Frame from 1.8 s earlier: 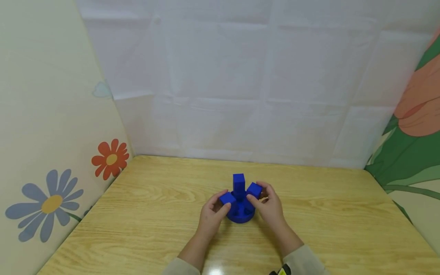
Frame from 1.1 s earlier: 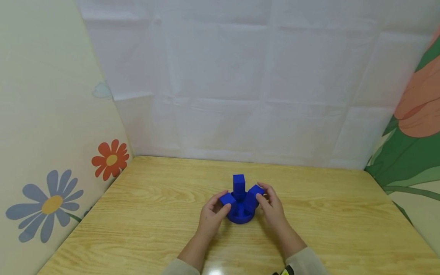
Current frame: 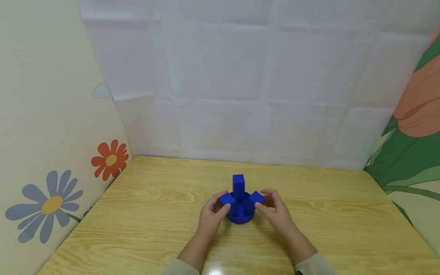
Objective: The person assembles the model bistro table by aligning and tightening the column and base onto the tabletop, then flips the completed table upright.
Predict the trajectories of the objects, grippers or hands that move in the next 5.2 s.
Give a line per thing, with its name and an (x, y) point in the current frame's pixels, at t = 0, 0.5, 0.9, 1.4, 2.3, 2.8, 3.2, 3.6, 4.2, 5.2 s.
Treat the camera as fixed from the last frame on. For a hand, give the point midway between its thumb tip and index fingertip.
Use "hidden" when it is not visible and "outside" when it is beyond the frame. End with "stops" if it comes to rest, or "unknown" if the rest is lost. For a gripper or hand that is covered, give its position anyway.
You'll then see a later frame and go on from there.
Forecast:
right hand: (243, 196) (240, 196) (244, 197) (237, 200) (233, 192) (232, 190) (234, 189) (240, 190) (240, 191) (243, 197)

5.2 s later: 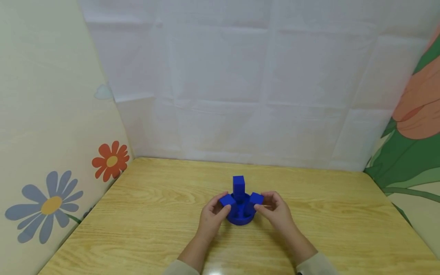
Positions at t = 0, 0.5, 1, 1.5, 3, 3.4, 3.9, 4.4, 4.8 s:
blue round model table: (241, 211) (240, 211) (240, 211) (240, 211) (241, 210) (238, 207) (234, 202) (241, 193) (251, 193)
blue square table leg: (254, 202) (255, 201) (255, 201) (255, 202) (260, 200) (260, 201) (254, 207) (261, 195) (263, 209)
left hand: (215, 198) (215, 198) (216, 197) (215, 197) (224, 206) (222, 202) (219, 196) (230, 189) (239, 190)
right hand: (243, 198) (242, 198) (242, 197) (242, 196) (246, 193) (248, 193) (252, 190) (239, 185) (240, 184)

